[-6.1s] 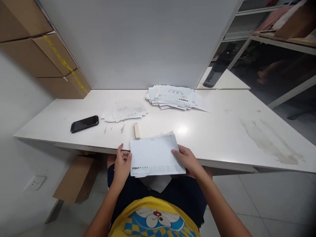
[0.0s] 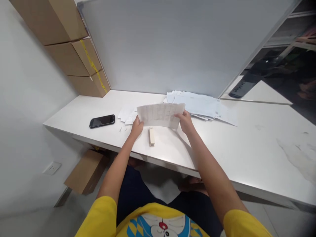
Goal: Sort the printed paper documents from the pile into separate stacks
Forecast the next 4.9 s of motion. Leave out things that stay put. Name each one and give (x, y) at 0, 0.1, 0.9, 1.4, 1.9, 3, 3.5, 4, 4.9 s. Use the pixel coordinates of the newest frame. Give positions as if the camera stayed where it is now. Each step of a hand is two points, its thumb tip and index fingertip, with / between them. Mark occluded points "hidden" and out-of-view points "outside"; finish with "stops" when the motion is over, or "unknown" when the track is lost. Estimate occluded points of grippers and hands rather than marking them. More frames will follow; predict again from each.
white sheets printed with a table: (160, 115) (160, 114) (174, 161) (172, 165) (168, 163) (173, 154) (183, 128) (192, 104) (192, 104)
white printed form set: hidden hidden (143, 116) (143, 116) (143, 116) (143, 116) (143, 116) (148, 116) (149, 113)
left hand: (142, 122)/(143, 114) (143, 122)/(143, 115) (151, 127)/(154, 127) (156, 136)/(160, 133) (155, 136)/(159, 133) (156, 137)/(161, 136) (156, 137)/(159, 131) (141, 127)/(144, 119) (140, 122)/(130, 111)
right hand: (173, 115)/(172, 112) (171, 116)/(171, 113) (189, 162)/(188, 155) (187, 164)/(184, 155) (184, 161)/(181, 153) (186, 154)/(186, 150) unknown

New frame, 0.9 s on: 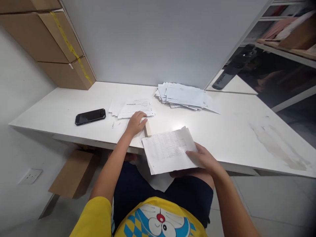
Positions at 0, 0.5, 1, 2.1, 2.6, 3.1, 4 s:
white sheets printed with a table: (170, 151) (168, 155) (165, 154) (168, 144) (176, 119) (183, 95) (183, 95)
white printed form set: (137, 109) (137, 109) (137, 109) (137, 109) (137, 109) (141, 110) (142, 105)
cream stapler: (147, 128) (148, 131) (147, 131) (149, 134) (148, 135) (145, 131) (145, 131)
left hand: (147, 120)/(149, 120) (152, 128)/(156, 125) (151, 128)/(155, 125) (152, 129)/(157, 128) (152, 129)/(154, 123) (134, 121)/(137, 113) (134, 116)/(123, 105)
right hand: (186, 150)/(183, 143) (184, 152)/(179, 144) (181, 150)/(176, 143) (182, 143)/(180, 139) unknown

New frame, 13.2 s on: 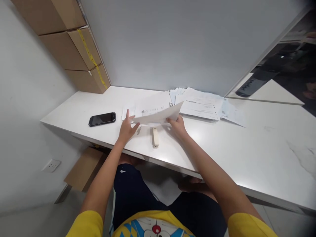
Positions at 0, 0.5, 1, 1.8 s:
white sheets with a blank back: (158, 116) (158, 121) (157, 125) (154, 130)
right hand: (167, 119)/(168, 117) (165, 126)/(162, 123) unknown

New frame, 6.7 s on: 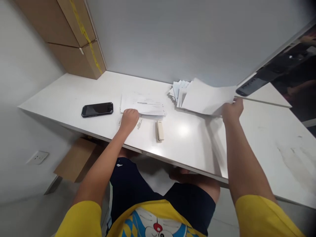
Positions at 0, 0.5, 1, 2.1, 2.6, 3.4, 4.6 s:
white printed form set: (146, 105) (149, 106) (157, 104) (158, 104) (160, 104) (154, 104) (171, 160)
left hand: (137, 115)/(138, 116) (140, 116)/(143, 116) (146, 118)/(146, 120) (129, 103)/(125, 108) (145, 116)/(138, 102) (137, 110)/(134, 113) (133, 107)/(136, 109)

